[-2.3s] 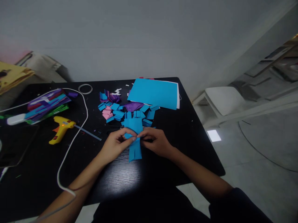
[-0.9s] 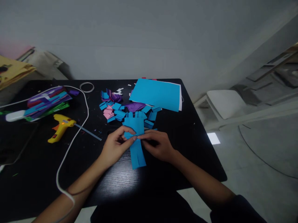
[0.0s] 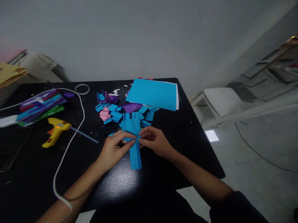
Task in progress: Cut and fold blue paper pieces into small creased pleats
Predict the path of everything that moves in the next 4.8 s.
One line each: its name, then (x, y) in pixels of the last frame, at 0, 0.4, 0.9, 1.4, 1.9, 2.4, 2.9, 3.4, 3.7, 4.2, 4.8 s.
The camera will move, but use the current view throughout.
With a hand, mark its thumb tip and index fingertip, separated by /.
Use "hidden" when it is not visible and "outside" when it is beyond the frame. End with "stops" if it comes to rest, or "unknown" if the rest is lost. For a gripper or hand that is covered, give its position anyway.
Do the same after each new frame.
left hand: (134, 141)/(136, 140) (135, 141)/(136, 139) (134, 141)/(136, 140) (134, 140)/(132, 140) (134, 140)/(131, 139) (133, 140)/(132, 139) (132, 141)/(133, 140) (133, 142)/(134, 142) (130, 137)/(120, 135) (134, 142)/(135, 138) (133, 138)/(132, 144)
right hand: (138, 142)/(140, 136) (138, 142)/(140, 136) (138, 143)/(139, 137) (140, 149)/(133, 139) (139, 143)/(137, 141) (137, 146)/(137, 140) (137, 147)/(136, 141) (137, 147)/(137, 140) (138, 146)/(137, 141) (140, 144)/(136, 142) (142, 146)/(135, 143)

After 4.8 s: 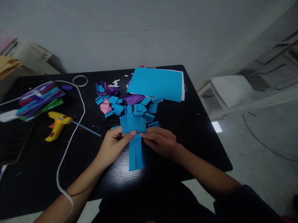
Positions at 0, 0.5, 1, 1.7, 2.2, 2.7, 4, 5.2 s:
left hand: (135, 132)/(135, 137) (136, 132)/(135, 136) (137, 131)/(133, 138) (138, 135)/(137, 135) (139, 135)/(139, 131) (137, 134)/(138, 132) (139, 136)/(140, 133) (138, 137)/(138, 134)

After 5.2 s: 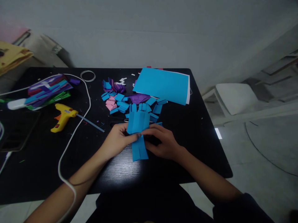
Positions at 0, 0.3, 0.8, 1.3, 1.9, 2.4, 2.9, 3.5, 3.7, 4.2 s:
creased blue paper strip: (139, 133) (139, 131) (137, 134) (136, 138) (136, 137) (138, 139) (143, 138) stops
left hand: (142, 135)/(142, 133) (143, 135)/(142, 134) (141, 138)/(137, 143) (139, 144)/(138, 140) (141, 140)/(139, 141) (140, 139)/(138, 143) (137, 130)/(136, 129) (132, 149)/(148, 154) (135, 150)/(145, 157) (136, 154)/(141, 162)
right hand: (145, 142)/(141, 135) (146, 140)/(144, 135) (145, 141)/(142, 136) (144, 145)/(140, 140) (144, 144)/(141, 139) (145, 143)/(140, 138) (146, 145)/(145, 144) (148, 144)/(146, 142) stops

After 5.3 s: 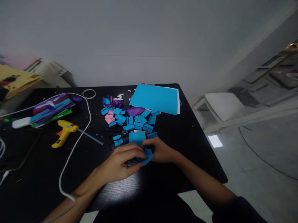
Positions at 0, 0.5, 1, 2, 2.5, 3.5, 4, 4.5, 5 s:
left hand: (141, 162)/(147, 160) (139, 158)/(141, 158) (139, 156)/(137, 158) (136, 164)/(132, 160) (134, 150)/(129, 160) (130, 149)/(130, 152) (131, 149)/(131, 152) (131, 152)/(131, 154) (136, 143)/(134, 146)
right hand: (142, 159)/(142, 155) (141, 160)/(142, 158) (138, 161)/(139, 159) (139, 161)/(142, 158) (142, 150)/(141, 150) (141, 151)/(140, 147) (140, 145)/(140, 147) (141, 146)/(138, 143) (141, 147)/(139, 146)

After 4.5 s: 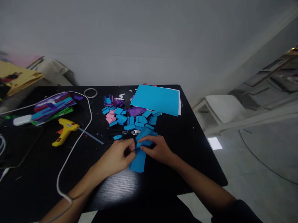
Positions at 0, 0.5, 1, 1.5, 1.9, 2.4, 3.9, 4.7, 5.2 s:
creased blue paper strip: (140, 149) (142, 151) (142, 155) (142, 156) (144, 156) (146, 154) (144, 151) stops
left hand: (132, 153)/(132, 155) (136, 144)/(134, 146) (138, 150)/(134, 154) (138, 151)/(133, 155) (140, 150)/(135, 155) (135, 154)/(145, 152) (137, 151)/(141, 149) stops
right hand: (141, 147)/(138, 143) (141, 148)/(139, 146) (140, 151)/(139, 149) (140, 152)/(140, 151) (140, 153)/(141, 149) (141, 151)/(141, 147) (142, 149)/(141, 145) (141, 149)/(144, 144) (142, 148)/(144, 143)

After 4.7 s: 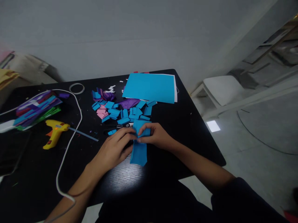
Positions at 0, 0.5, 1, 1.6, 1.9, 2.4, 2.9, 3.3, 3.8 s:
creased blue paper strip: (140, 143) (142, 143) (142, 144) (140, 141) (141, 142) (140, 143) (139, 141) (142, 144) (137, 136)
right hand: (136, 142)/(139, 136) (137, 141)/(140, 136) (138, 141)/(138, 136) (139, 141)/(138, 137) (138, 140)/(138, 136) (140, 139)/(139, 136) (139, 142)/(139, 138) (138, 144)/(139, 139) (140, 136)/(136, 138)

